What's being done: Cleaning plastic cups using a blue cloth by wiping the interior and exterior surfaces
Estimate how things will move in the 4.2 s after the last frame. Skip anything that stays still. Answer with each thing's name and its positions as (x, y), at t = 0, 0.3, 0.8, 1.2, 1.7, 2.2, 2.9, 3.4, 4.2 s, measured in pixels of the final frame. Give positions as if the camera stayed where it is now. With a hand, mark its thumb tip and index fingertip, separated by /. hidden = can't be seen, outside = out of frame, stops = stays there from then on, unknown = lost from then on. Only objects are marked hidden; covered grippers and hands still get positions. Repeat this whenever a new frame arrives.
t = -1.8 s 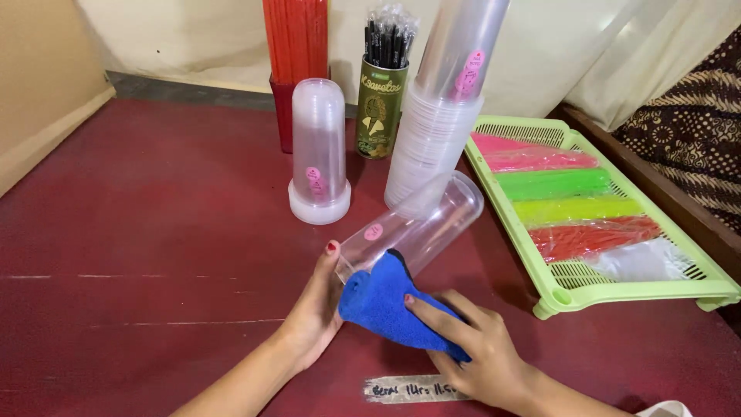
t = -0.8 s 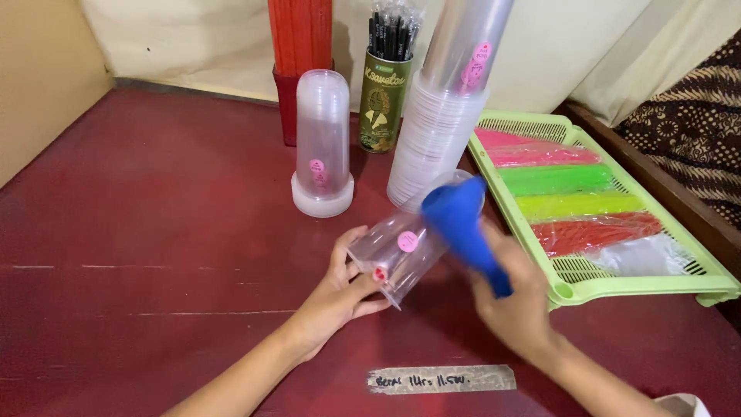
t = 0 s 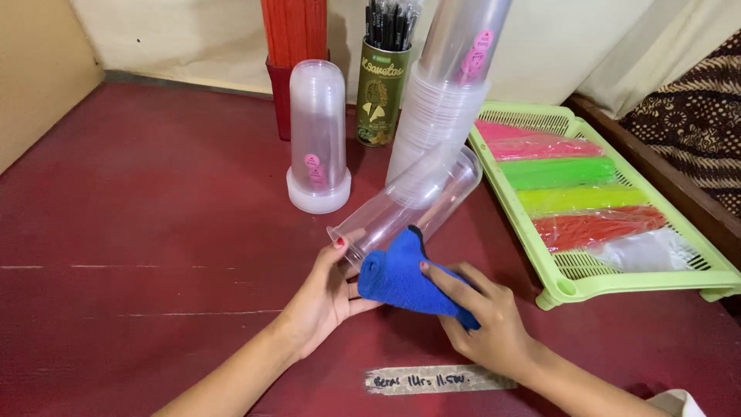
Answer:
clear plastic cup with pink sticker: (410, 210) (414, 224) (410, 220) (404, 219) (408, 228) (414, 225) (420, 228) (417, 229) (418, 236)
blue cloth: (411, 281) (452, 233) (423, 254) (392, 304) (443, 247) (437, 250) (450, 244) (431, 257) (501, 210)
left hand: (343, 240)/(366, 231) (366, 257)/(370, 225) (368, 258)/(362, 226) (328, 237)/(350, 220) (347, 246)/(360, 235) (362, 253)/(369, 247) (364, 263)/(376, 236) (374, 270)/(368, 238) (389, 294)/(374, 252)
right hand: (442, 301)/(425, 266) (474, 262)/(473, 219) (450, 293)/(440, 244) (433, 320)/(404, 293) (472, 278)/(463, 234) (464, 285)/(452, 239) (482, 276)/(472, 229) (462, 292)/(447, 246) (524, 243)/(523, 197)

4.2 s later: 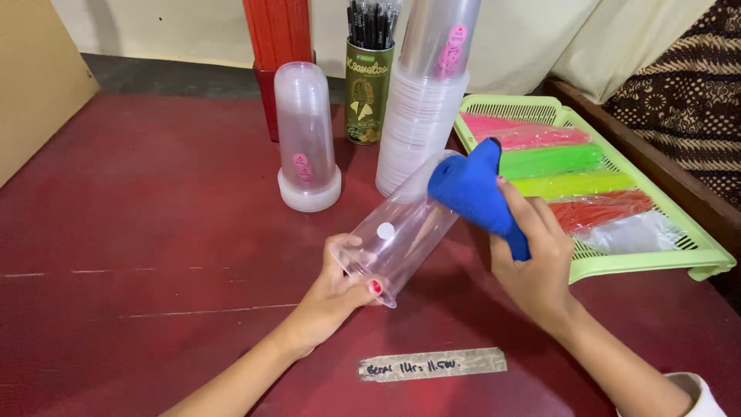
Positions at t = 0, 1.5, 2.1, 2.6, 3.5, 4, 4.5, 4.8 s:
clear plastic cup with pink sticker: (403, 227) (393, 212) (398, 238) (406, 211) (407, 232) (407, 241) (406, 254) (427, 266)
blue cloth: (480, 197) (393, 264) (422, 235) (408, 276) (510, 190) (497, 207) (486, 212) (513, 198)
left hand: (376, 284)/(362, 245) (381, 295)/(311, 205) (383, 282)/(367, 225) (383, 297)/(335, 212) (361, 272)/(345, 211) (356, 276)/(348, 207) (354, 279)/(355, 220) (388, 320)/(380, 254)
right hand: (505, 228)/(500, 183) (432, 293)/(410, 247) (450, 272)/(438, 223) (446, 290)/(427, 264) (506, 218)/(506, 220) (499, 231)/(497, 234) (484, 233)/(492, 236) (511, 215)/(519, 214)

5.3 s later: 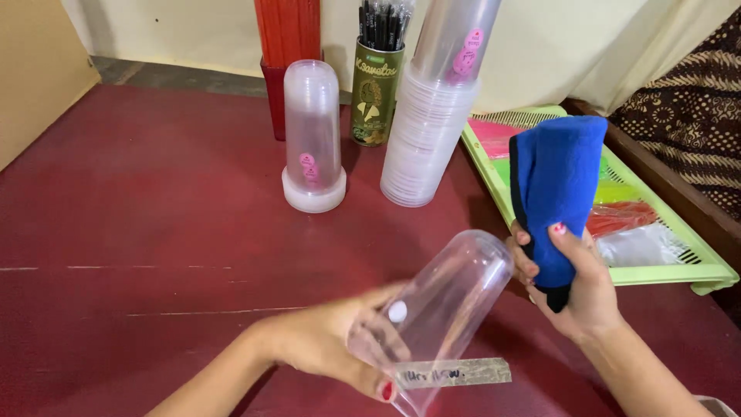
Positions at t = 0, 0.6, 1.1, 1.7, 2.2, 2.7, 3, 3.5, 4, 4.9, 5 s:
clear plastic cup with pink sticker: (435, 319) (331, 214) (375, 256) (379, 262) (396, 265) (396, 291) (393, 296) (405, 311) (402, 301) (422, 304) (424, 306)
blue cloth: (558, 199) (462, 262) (375, 273) (355, 255) (378, 256) (372, 278) (373, 288) (373, 300) (372, 284) (391, 288) (390, 287)
left hand: (380, 395)/(414, 283) (346, 259)/(347, 218) (424, 324)/(391, 263) (423, 330)/(396, 265) (335, 266)/(360, 252) (314, 200)/(350, 238) (342, 230)/(347, 238) (343, 279)/(358, 227) (329, 230)/(363, 235) (324, 257)/(362, 198) (335, 229)/(371, 226)
right hand: (549, 230)/(533, 225) (487, 295)/(492, 255) (413, 338)/(408, 268) (421, 326)/(398, 296) (428, 315)/(435, 277) (449, 315)/(428, 300) (416, 333)/(407, 301) (436, 335)/(418, 323) (440, 325)/(417, 305) (450, 333)/(429, 296) (481, 323)/(435, 292)

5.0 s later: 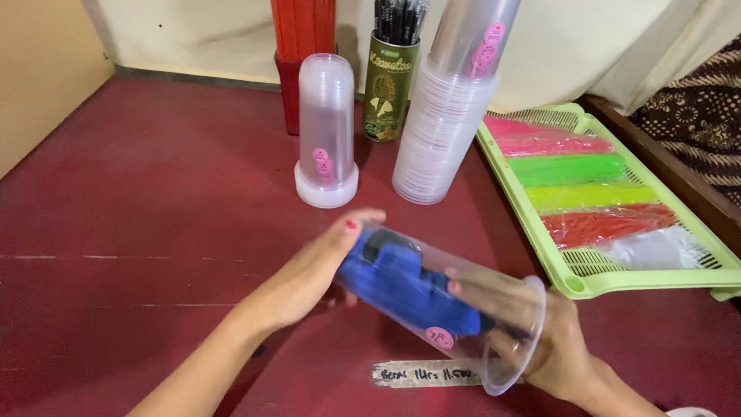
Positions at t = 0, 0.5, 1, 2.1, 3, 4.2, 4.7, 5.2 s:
clear plastic cup with pink sticker: (440, 303) (457, 307) (463, 310) (471, 330) (466, 305) (404, 308) (429, 326) (450, 317)
blue cloth: (405, 284) (410, 299) (425, 300) (421, 329) (425, 276) (403, 322) (411, 323) (402, 294)
left hand: (353, 224)/(387, 222) (354, 290)/(401, 234) (373, 302)/(387, 198) (388, 315)/(433, 298) (353, 271)/(398, 206) (333, 237)/(361, 234) (364, 288)/(391, 266) (376, 240)/(399, 238)
right hand: (497, 322)/(452, 290) (427, 336)/(410, 292) (474, 320)/(437, 277) (439, 349)/(423, 298) (473, 337)/(469, 320) (483, 365)/(439, 306) (542, 375)/(419, 290) (460, 371)/(414, 316)

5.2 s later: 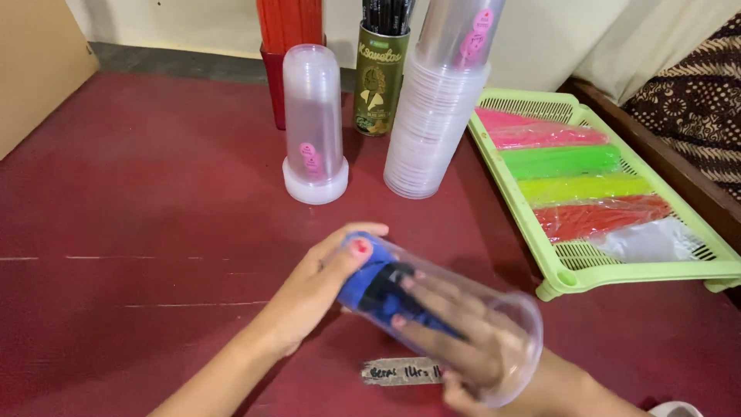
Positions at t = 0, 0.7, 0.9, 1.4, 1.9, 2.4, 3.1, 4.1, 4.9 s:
clear plastic cup with pink sticker: (440, 315) (434, 334) (426, 328) (437, 347) (471, 294) (433, 324) (433, 323) (356, 198) (370, 237)
blue cloth: (391, 292) (386, 306) (381, 306) (391, 347) (423, 270) (387, 303) (421, 324) (529, 226) (500, 225)
left hand: (362, 238)/(387, 234) (381, 261)/(382, 279) (370, 258)/(374, 272) (365, 306)/(382, 273) (367, 252)/(376, 216) (388, 269)/(370, 250) (392, 307)/(400, 239) (306, 210)/(248, 142) (373, 255)/(335, 191)
right hand: (450, 369)/(403, 314) (407, 357)/(379, 326) (424, 379)/(384, 319) (432, 376)/(395, 319) (477, 350)/(440, 284) (420, 337)/(400, 297) (517, 368)/(426, 304) (583, 258)/(554, 209) (543, 228)/(521, 206)

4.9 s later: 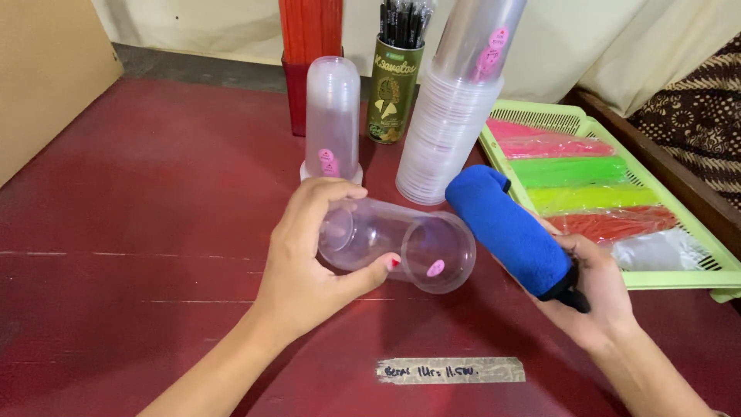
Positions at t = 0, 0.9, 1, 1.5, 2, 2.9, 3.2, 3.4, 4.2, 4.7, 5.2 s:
clear plastic cup with pink sticker: (394, 241) (418, 241) (415, 243) (425, 266) (447, 289) (460, 294) (464, 286) (439, 292) (401, 344) (407, 330) (407, 337)
blue cloth: (512, 234) (499, 268) (499, 269) (484, 286) (498, 283) (521, 283) (530, 274) (495, 279) (457, 280) (458, 268) (458, 266)
left hand: (395, 257)/(361, 197) (390, 271)/(352, 224) (384, 270)/(354, 219) (396, 291)/(384, 241) (429, 352)/(425, 254) (446, 371)/(430, 268) (434, 373)/(434, 250) (449, 327)/(451, 250) (423, 235)/(420, 250) (402, 222)/(422, 235) (425, 225)/(429, 241)
right hand: (554, 238)/(532, 216) (538, 252)/(482, 230) (533, 276)/(476, 230) (482, 280)/(465, 240) (507, 245)/(519, 279) (531, 244)/(529, 270) (538, 250)/(528, 261) (500, 265)/(489, 254) (437, 241)/(432, 252) (481, 234)/(450, 241) (472, 236)/(446, 235)

